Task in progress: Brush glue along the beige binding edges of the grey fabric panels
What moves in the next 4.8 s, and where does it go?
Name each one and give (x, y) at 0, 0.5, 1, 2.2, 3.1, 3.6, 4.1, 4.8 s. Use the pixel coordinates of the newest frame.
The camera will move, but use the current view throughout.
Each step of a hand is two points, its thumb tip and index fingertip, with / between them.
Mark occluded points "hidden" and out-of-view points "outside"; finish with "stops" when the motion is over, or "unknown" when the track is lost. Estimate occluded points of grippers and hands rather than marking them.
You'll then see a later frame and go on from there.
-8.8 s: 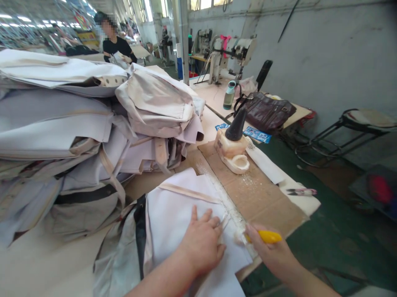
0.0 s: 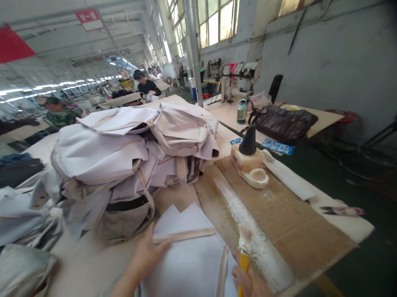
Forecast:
yellow-handled glue brush: hidden hidden (284, 166) (283, 184) (284, 194) (276, 175) (225, 170) (243, 197)
grey fabric panel with beige binding: (183, 260) (189, 234) (189, 215) (186, 212) (187, 215) (181, 223) (180, 222) (182, 234)
left hand: (165, 241)/(154, 222) (215, 212)/(215, 196) (226, 224)/(226, 210) (215, 220)/(215, 206) (215, 222)/(216, 207) (220, 226)/(219, 206) (225, 225)/(221, 211) (231, 240)/(230, 226)

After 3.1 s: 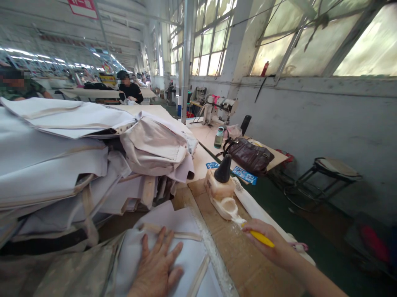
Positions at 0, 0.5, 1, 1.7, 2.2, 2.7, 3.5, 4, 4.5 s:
yellow-handled glue brush: (254, 233) (247, 210) (199, 199) (215, 235) (216, 239) (228, 261) outside outside hidden
grey fabric panel with beige binding: (143, 260) (132, 276) (130, 273) (129, 295) outside outside outside outside (158, 293)
left hand: (178, 269)/(183, 246) (184, 278)/(187, 246) (190, 277)/(188, 252) outside/(197, 276) outside/(196, 279) outside outside unknown
right hand: (248, 231)/(241, 227) (238, 207)/(239, 212) (194, 201)/(194, 208) (206, 233)/(207, 241) (211, 243)/(213, 252) (221, 261)/(221, 272) outside outside unknown

